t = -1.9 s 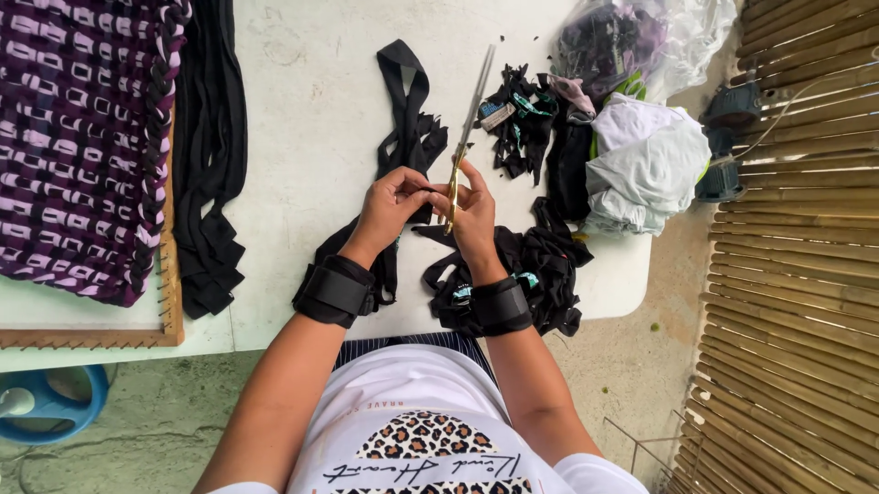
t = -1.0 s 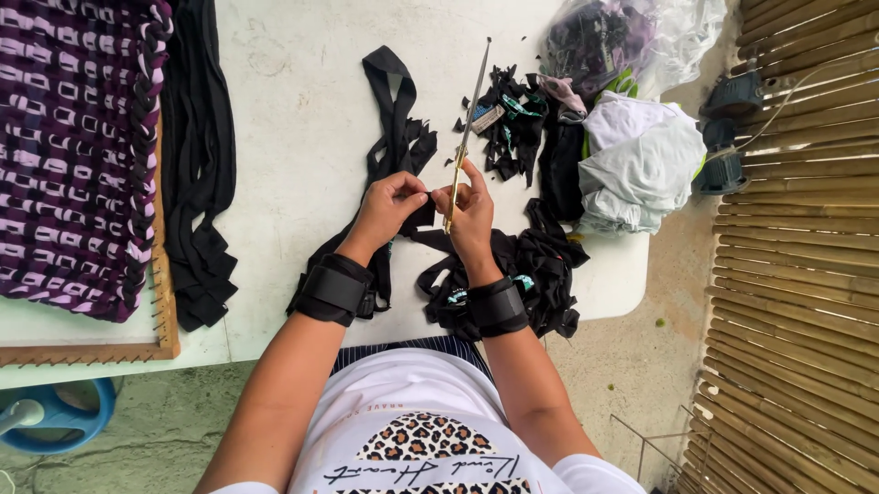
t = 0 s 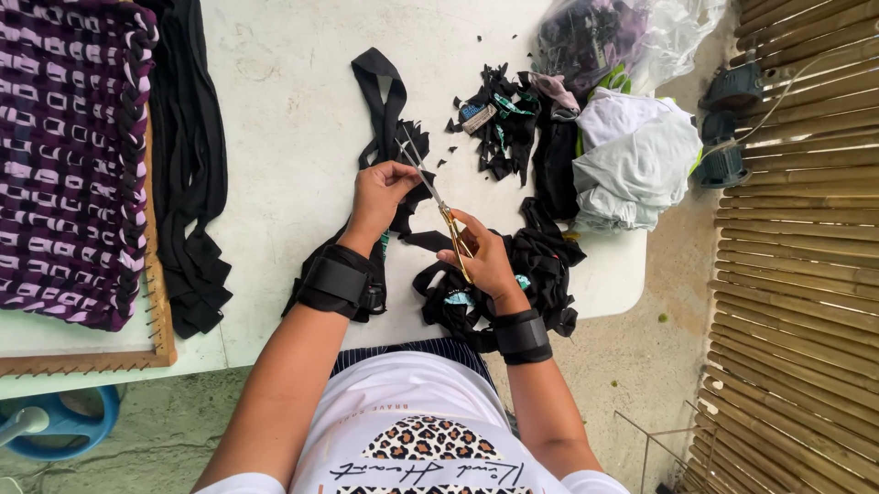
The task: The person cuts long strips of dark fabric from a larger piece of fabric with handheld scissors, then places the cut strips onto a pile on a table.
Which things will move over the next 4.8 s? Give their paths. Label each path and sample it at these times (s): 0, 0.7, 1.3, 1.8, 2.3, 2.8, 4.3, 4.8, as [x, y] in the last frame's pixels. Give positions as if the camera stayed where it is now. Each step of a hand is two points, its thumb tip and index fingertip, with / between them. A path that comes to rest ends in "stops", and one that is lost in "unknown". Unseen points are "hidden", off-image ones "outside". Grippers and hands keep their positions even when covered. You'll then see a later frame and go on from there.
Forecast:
gold-handled scissors: [438, 202] [447, 200] [446, 155] [595, 82] [442, 87] [468, 155] [477, 181] [437, 197]
black fabric strip: [385, 123] [389, 125] [386, 125] [407, 156] [369, 221] hidden hidden hidden
bundle of long black fabric strips: [188, 162] [188, 162] [188, 162] [188, 162] [188, 162] [188, 162] [190, 187] [268, 204]
left hand: [418, 176]/[418, 175] [435, 182]/[435, 180] [443, 201]/[438, 193] [307, 208]/[301, 208] [314, 305]/[302, 306] [422, 237]/[430, 191] [276, 203]/[211, 183] [341, 230]/[294, 203]
right hand: [437, 258]/[450, 211] [438, 255]/[454, 213] [436, 216]/[448, 176] [542, 129]/[579, 90] [437, 142]/[454, 101] [464, 193]/[473, 171] [474, 216]/[484, 191] [439, 232]/[444, 206]

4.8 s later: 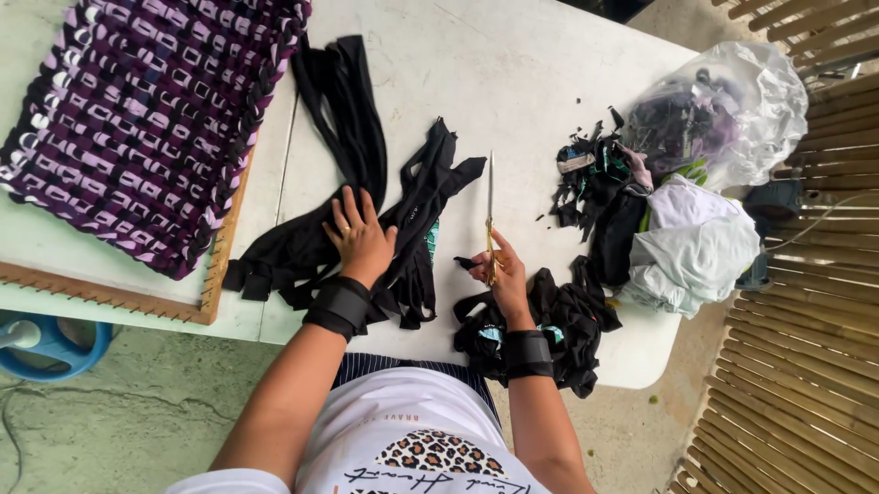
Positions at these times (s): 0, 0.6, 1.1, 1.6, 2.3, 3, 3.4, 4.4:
gold-handled scissors: [490, 220] [444, 218] [455, 225] [434, 245] [435, 189] [494, 203] [487, 209] [487, 209]
bundle of long black fabric strips: [350, 185] [362, 154] [353, 153] stops
black fabric strip: hidden hidden hidden [370, 181] [401, 176] [402, 169] [405, 169] [430, 199]
left hand: [388, 225]/[353, 187] [377, 175]/[376, 130] [346, 148]/[342, 139] [332, 233]/[325, 234] [369, 183]/[362, 184] [361, 187]/[367, 179] [365, 201]/[370, 186] [403, 178]/[398, 180]
right hand: [482, 253]/[491, 229] [441, 257]/[446, 230] [454, 263]/[464, 235] [445, 283]/[446, 250] [426, 231]/[439, 193] [484, 246]/[501, 215] [431, 226]/[446, 215] [462, 232]/[460, 218]

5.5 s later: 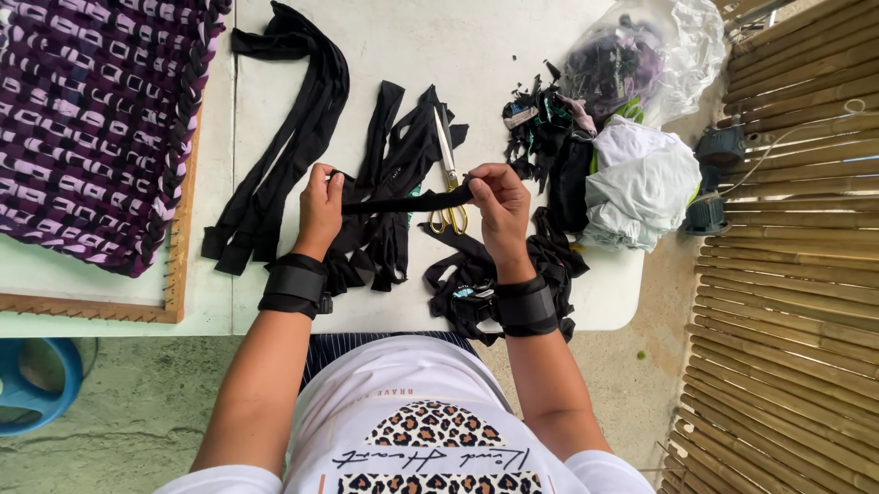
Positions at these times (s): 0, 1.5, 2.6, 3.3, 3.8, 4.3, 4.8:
black fabric strip: [391, 203] [422, 209] [417, 209] [420, 216] [426, 216] stops
left hand: [340, 175]/[335, 177] [420, 185]/[424, 178] [424, 202]/[428, 199] [428, 215]/[424, 209] [431, 213]/[427, 209] [428, 207]/[428, 203] [430, 206]/[422, 204]
right hand: [476, 181]/[473, 174] [427, 187]/[434, 174] [429, 210]/[430, 193] [427, 217]/[434, 215] [437, 201]/[434, 217] [438, 205]/[434, 207] [438, 201]/[437, 205]

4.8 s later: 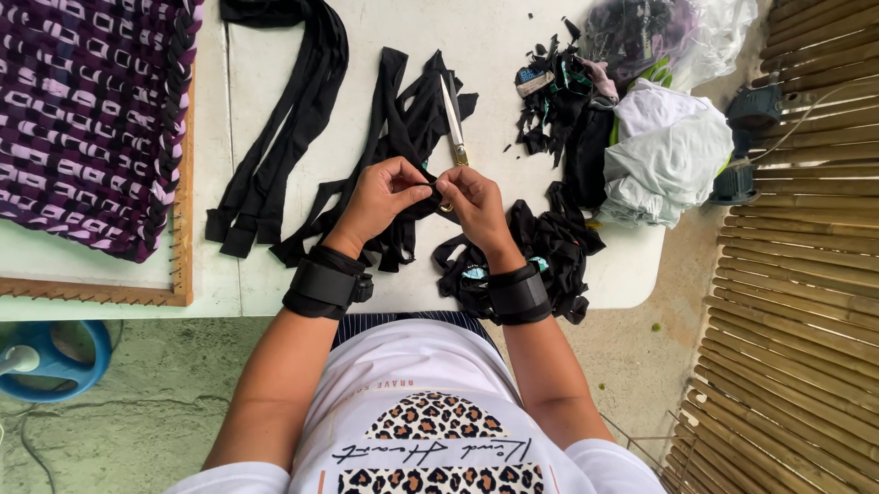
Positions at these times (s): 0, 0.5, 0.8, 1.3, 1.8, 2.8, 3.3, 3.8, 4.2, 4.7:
gold-handled scissors: [457, 143] [457, 143] [457, 143] [457, 143] [459, 147] [455, 166] [462, 164] [479, 166] [491, 129] [456, 109]
black fabric strip: [429, 198] [425, 200] [425, 198] [428, 197] [401, 166] [430, 159] [437, 161] [457, 168] [450, 183] [432, 179]
left hand: [429, 190]/[421, 188] [426, 187]/[423, 190] [423, 185]/[424, 187] [428, 185]/[429, 183] [382, 151]/[385, 147] [435, 138]/[435, 137] [443, 134]/[444, 133] [463, 143]/[466, 142] [463, 166]/[460, 163] [433, 170]/[432, 160]
right hand: [439, 184]/[439, 188] [433, 193]/[438, 192] [433, 195]/[439, 191] [436, 188]/[441, 187] [450, 197]/[460, 189] [453, 235]/[466, 178] [460, 226]/[472, 178] [467, 221]/[480, 181] [472, 182]/[487, 147] [437, 168]/[461, 131]

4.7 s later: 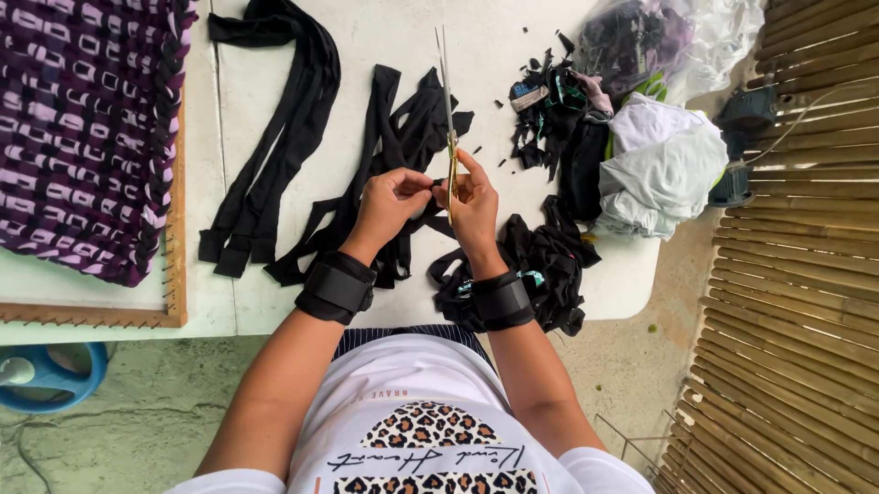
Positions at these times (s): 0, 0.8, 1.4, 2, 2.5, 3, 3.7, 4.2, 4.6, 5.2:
gold-handled scissors: [450, 133] [438, 133] [446, 132] [456, 129] [465, 128] [441, 191] [438, 196] [451, 193] [464, 187] [478, 158]
black fabric strip: [429, 200] [414, 203] [415, 207] [428, 205] [431, 204] [416, 192] [416, 192] [431, 191] [445, 185] [428, 199]
left hand: [429, 192]/[428, 182] [415, 192]/[417, 187] [419, 197]/[419, 195] [432, 198]/[430, 193] [435, 196]/[433, 191] [412, 170]/[410, 171] [415, 172]/[414, 170] [431, 173]/[433, 170] [451, 166]/[451, 163] [460, 197]/[461, 191]
right hand: [433, 190]/[456, 152] [422, 192]/[442, 152] [426, 193]/[445, 154] [440, 190]/[461, 147] [441, 188]/[467, 147] [443, 246]/[457, 197] [446, 250]/[451, 206] [450, 248]/[459, 205] [454, 241]/[468, 206] [456, 215]/[480, 173]

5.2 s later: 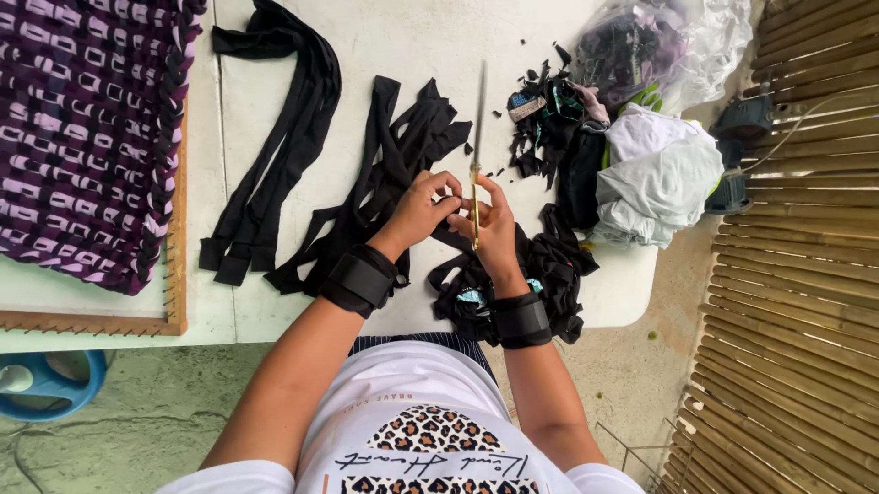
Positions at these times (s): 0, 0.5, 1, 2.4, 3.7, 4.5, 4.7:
gold-handled scissors: [475, 162] [575, 103] [473, 80] [435, 184] stops
bundle of long black fabric strips: [294, 133] [294, 133] [294, 133] [290, 113] [295, 103] [289, 105] [284, 103]
black fabric strip: [426, 203] [419, 183] [391, 194] hidden hidden hidden hidden
black fabric strip: hidden hidden hidden [348, 158] [356, 166] [381, 154] [378, 163]
left hand: [457, 201]/[458, 195] [345, 233]/[335, 231] [331, 267]/[321, 267] [336, 179]/[332, 172] [324, 162]/[317, 149] [319, 169]/[310, 168] [365, 192]/[356, 176]
right hand: [453, 219]/[477, 178] [526, 154]/[557, 125] [457, 128]/[482, 95] [371, 193]/[363, 168] [458, 206]/[460, 193] [496, 215]/[503, 199] [468, 217]/[469, 202]

